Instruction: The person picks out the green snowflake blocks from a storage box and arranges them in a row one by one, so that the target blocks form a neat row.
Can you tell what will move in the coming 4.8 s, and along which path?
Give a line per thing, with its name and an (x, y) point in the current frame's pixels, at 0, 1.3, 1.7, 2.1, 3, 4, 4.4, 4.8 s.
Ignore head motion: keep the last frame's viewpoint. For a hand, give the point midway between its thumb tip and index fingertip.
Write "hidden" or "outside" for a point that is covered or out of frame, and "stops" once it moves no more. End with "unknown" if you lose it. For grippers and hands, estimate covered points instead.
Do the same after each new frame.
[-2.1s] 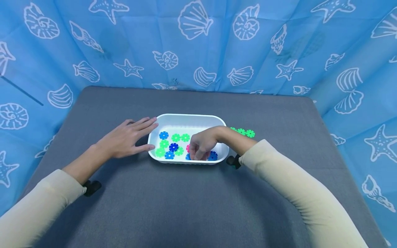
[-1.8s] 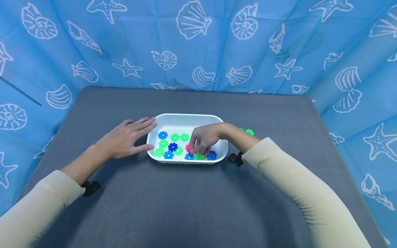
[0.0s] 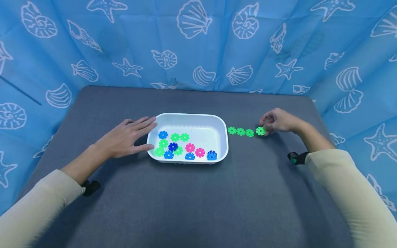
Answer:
green snowflake block: (185, 137) (185, 137) (185, 137) (185, 137) (183, 138) hidden hidden (182, 157)
right hand: (265, 126) (265, 130) (258, 117) (231, 110) (185, 138) (178, 155) (179, 156) (182, 155)

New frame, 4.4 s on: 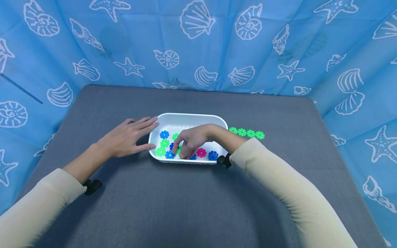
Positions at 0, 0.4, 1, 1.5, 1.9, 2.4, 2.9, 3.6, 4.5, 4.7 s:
green snowflake block: hidden (184, 157) (187, 155) (202, 151) (229, 138) (250, 131) (265, 132) (271, 135) stops
right hand: (180, 156) (183, 156) (189, 150) (205, 144) (233, 132) (257, 126) (271, 128) (277, 132) (272, 124) (263, 115)

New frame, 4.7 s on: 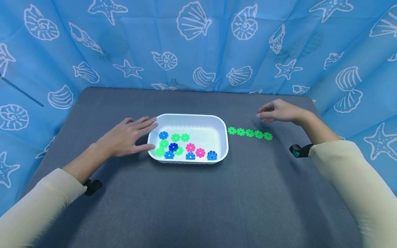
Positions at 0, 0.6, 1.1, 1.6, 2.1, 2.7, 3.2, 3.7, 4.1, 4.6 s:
green snowflake block: (179, 151) (179, 151) (179, 151) (179, 151) (176, 153) (175, 156) (177, 156) (180, 157) (182, 157) (191, 153)
right hand: (261, 114) (213, 113) (188, 136) (184, 145) (182, 148) (179, 152) (178, 156) (179, 154) (183, 153) (191, 147)

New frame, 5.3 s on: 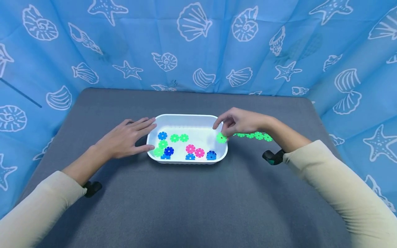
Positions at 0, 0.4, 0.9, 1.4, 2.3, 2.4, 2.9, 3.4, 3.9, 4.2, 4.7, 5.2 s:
green snowflake block: (221, 138) (249, 126) (269, 129) (276, 136) (279, 139) stops
right hand: (223, 133) (251, 123) (274, 125) (279, 133) (282, 138) (283, 139) (283, 137) (273, 129) (240, 114) (219, 113) (194, 123) (189, 128)

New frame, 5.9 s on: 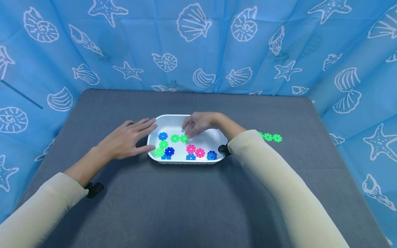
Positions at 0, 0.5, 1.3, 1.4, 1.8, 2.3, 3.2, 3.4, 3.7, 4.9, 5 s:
green snowflake block: (184, 138) (181, 147) (177, 157) (176, 159) hidden hidden (186, 155) (190, 154) (197, 156) (254, 131) (259, 133)
right hand: (188, 134) (185, 142) (181, 154) (181, 155) (180, 158) (178, 157) (189, 152) (194, 151) (199, 151) (258, 128) (264, 128)

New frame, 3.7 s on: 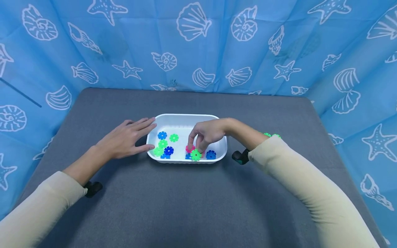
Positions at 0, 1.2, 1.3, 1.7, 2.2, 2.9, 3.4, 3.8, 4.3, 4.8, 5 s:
green snowflake block: (196, 155) (253, 131) (258, 132) (279, 136) (289, 141) (286, 138) stops
right hand: (199, 151) (257, 128) (263, 128) (284, 132) (296, 138) (291, 135) (289, 126) (273, 111) (234, 104) (197, 114) (185, 120)

